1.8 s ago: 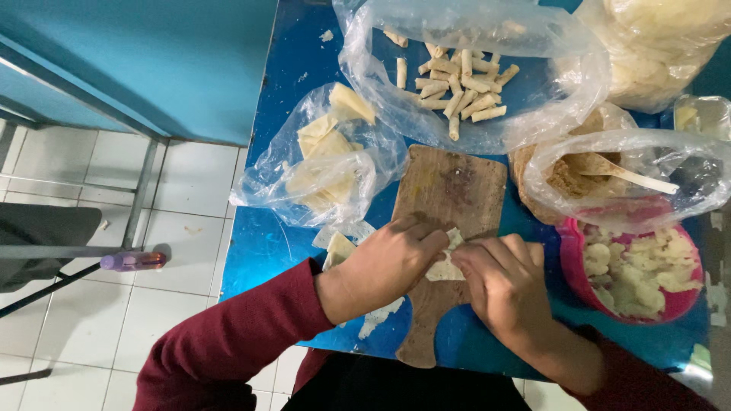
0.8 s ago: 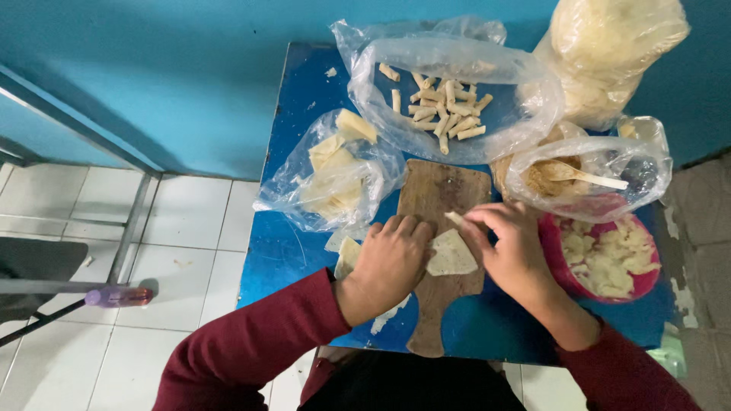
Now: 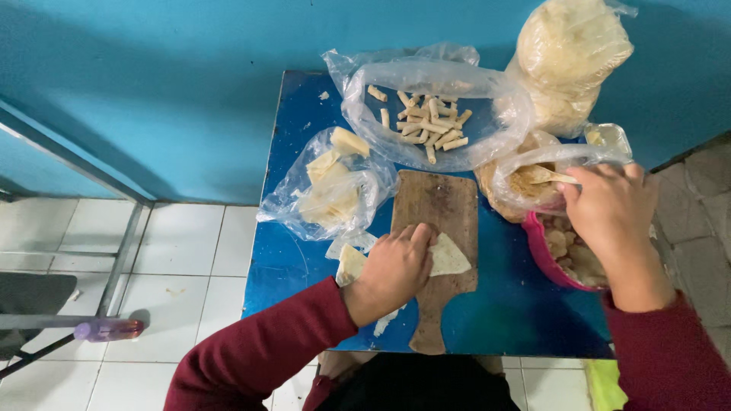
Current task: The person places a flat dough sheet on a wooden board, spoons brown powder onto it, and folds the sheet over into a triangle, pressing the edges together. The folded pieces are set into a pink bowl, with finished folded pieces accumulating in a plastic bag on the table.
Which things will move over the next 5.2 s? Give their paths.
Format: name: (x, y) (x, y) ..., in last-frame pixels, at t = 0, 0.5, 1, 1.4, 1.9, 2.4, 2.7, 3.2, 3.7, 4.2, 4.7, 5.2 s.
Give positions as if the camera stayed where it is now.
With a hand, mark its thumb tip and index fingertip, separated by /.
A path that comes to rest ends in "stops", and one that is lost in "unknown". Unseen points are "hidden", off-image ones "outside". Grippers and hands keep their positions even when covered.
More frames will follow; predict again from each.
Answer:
pale plastic spoon: (554, 176) (544, 174) (568, 186) (480, 249) (496, 239) (548, 184) stops
ragged dough scrap: (386, 320) (386, 320) (386, 320) (386, 320) (386, 320) (386, 320) (386, 320) (386, 320) (429, 250) (441, 236) (444, 240) (484, 215)
left hand: (429, 253)/(429, 239) (421, 253)/(423, 236) (426, 255)/(427, 235) (418, 258)/(422, 235) (424, 257)/(424, 235) (437, 260)/(434, 241) (432, 258)/(440, 240) (432, 223)/(430, 221) (448, 255)/(443, 254) (425, 244)/(426, 244) (412, 242)/(411, 243) (390, 247)/(389, 219)
right hand: (566, 186)/(574, 175) (553, 169)/(547, 168) (601, 190)/(597, 184) (509, 254)/(504, 247) (532, 260)/(526, 252) (498, 243)/(505, 227) (458, 273)/(464, 267) (400, 317)/(401, 300) (456, 263)/(449, 244) (455, 242)/(451, 240) (467, 246)/(467, 247) (499, 220)/(490, 214)

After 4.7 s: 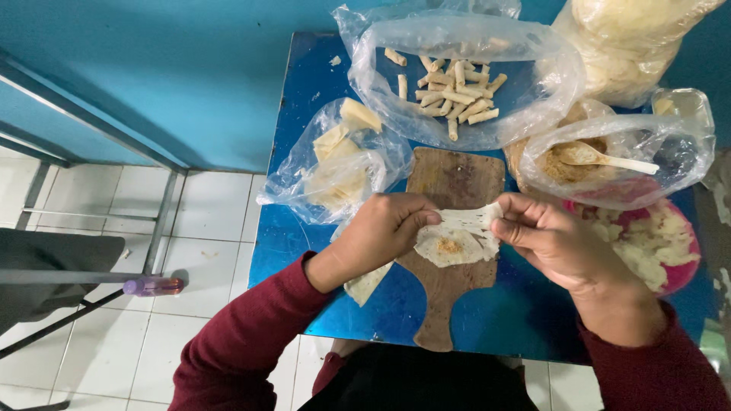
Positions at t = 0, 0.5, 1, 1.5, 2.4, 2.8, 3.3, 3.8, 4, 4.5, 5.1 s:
ragged dough scrap: (468, 220) (519, 192) (472, 222) (465, 234) (453, 239) (449, 244) (454, 247) (454, 247) hidden hidden hidden
left hand: (433, 220)/(433, 220) (411, 222)/(412, 192) (431, 221)/(432, 194) (446, 235)/(447, 227) (433, 220)/(426, 216) (442, 249)/(434, 247) (435, 246)/(427, 239) (429, 250)/(422, 238) stops
right hand: (497, 225)/(497, 226) (538, 198)/(528, 190) (476, 227)/(470, 220) (481, 242)/(473, 238) (460, 248)/(457, 238) (463, 246)/(450, 239) (478, 246)/(487, 234) (473, 252)/(482, 242) (472, 252)/(480, 242) (504, 256)/(501, 240) (573, 263)/(582, 243)

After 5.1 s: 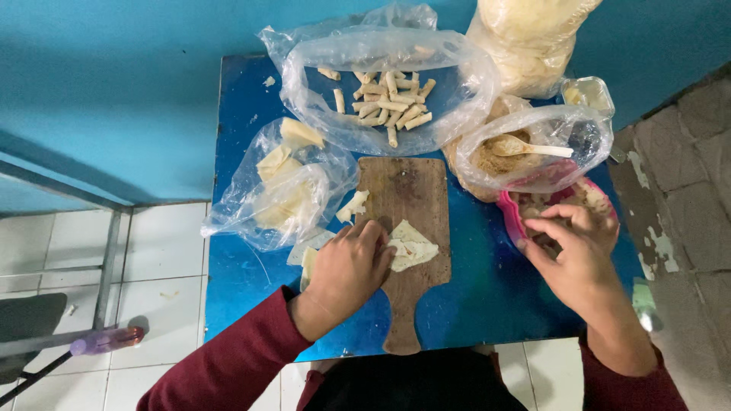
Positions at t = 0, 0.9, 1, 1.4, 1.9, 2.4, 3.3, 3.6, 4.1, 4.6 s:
left hand: (391, 249)/(379, 242) (401, 247)/(387, 239) (401, 250)/(387, 240) (403, 248)/(391, 240) (399, 248)/(394, 233) (405, 251)/(404, 233) (407, 259)/(411, 243) (407, 263)/(411, 245) (409, 254)/(409, 236) (407, 259)/(404, 248)
right hand: (525, 246)/(529, 226) (462, 261)/(433, 238) (459, 265)/(437, 237) (477, 251)/(453, 253) (444, 251)/(447, 244) (434, 253)/(437, 231) (424, 248)/(428, 235) (441, 267)/(425, 249) (421, 264)/(418, 246) (420, 259)/(422, 243)

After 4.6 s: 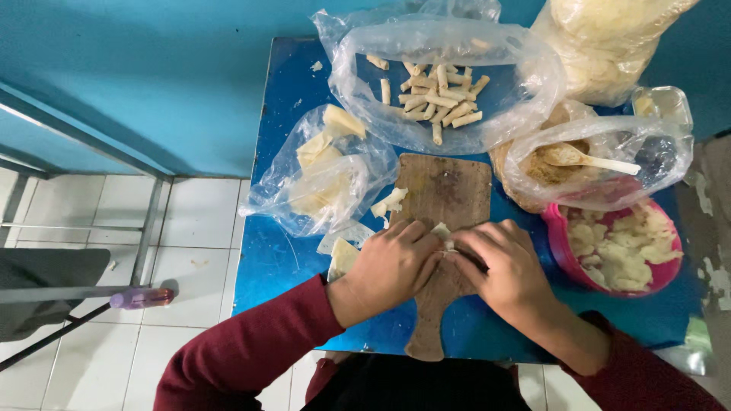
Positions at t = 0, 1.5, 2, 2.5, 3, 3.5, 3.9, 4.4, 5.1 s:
thin triangular dough sheet: (444, 240) (441, 238) (440, 236) (439, 230) (437, 226) (441, 212) (428, 219) (382, 184) (376, 193)
fan-shaped dough sheet: (343, 258) (343, 258) (343, 258) (343, 258) (343, 258) (343, 258) (343, 258) (343, 258) (387, 228)
left hand: (438, 259)/(436, 247) (428, 240)/(433, 236) (422, 253)/(433, 237) (423, 248)/(429, 233) (425, 232)/(433, 216) (426, 223)/(436, 197) (411, 212)/(419, 201) (368, 187)/(386, 177) (384, 219)/(374, 210)
right hand: (452, 260)/(455, 244) (449, 246)/(453, 235) (448, 249)/(448, 241) (449, 245)/(445, 233) (457, 237)/(442, 221) (456, 212)/(449, 189) (456, 194)/(462, 167) (443, 215)/(443, 185) (438, 226)/(447, 210)

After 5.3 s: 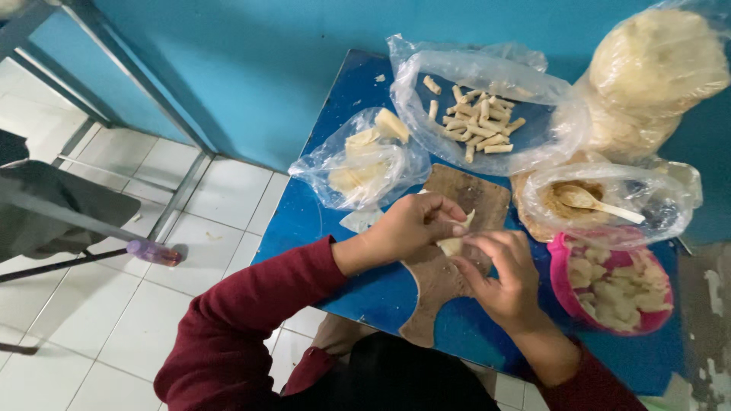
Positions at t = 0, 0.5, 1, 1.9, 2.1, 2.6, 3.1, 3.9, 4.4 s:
fan-shaped dough sheet: (456, 235) (467, 237) (517, 222) (444, 268) (444, 268) (441, 268) (473, 290) (462, 249) (464, 252)
fan-shaped dough sheet: (456, 233) (466, 227) (452, 216) (472, 227) (461, 212) (451, 238) (464, 239) (463, 257) (463, 257)
left hand: (462, 231)/(462, 217) (462, 232)/(465, 193) (437, 215)/(444, 202) (458, 222)/(466, 222) (449, 209)/(451, 202) (435, 220)/(434, 217) (449, 244)/(439, 232) (451, 243)/(452, 221) (447, 246)/(449, 222)
right hand: (457, 257)/(471, 239) (478, 239)/(484, 226) (533, 221)/(528, 221) (474, 242)/(488, 221) (488, 237)/(490, 221) (461, 271)/(469, 266) (491, 298)/(491, 280) (484, 266)/(497, 255) (571, 312)/(587, 285)

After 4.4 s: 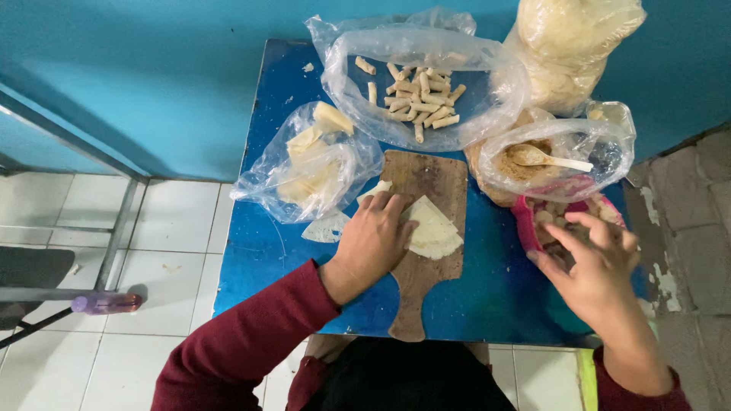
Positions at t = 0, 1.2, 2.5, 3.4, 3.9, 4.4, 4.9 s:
left hand: (412, 226)/(409, 201) (414, 221)/(407, 199) (412, 234)/(413, 232) (412, 234)/(409, 221) stops
right hand: (538, 259)/(547, 231) (533, 257)/(551, 250) (471, 239)/(423, 218) (488, 240)/(441, 235) (469, 205)/(425, 183) (486, 230)/(451, 206) (482, 231)/(436, 211)

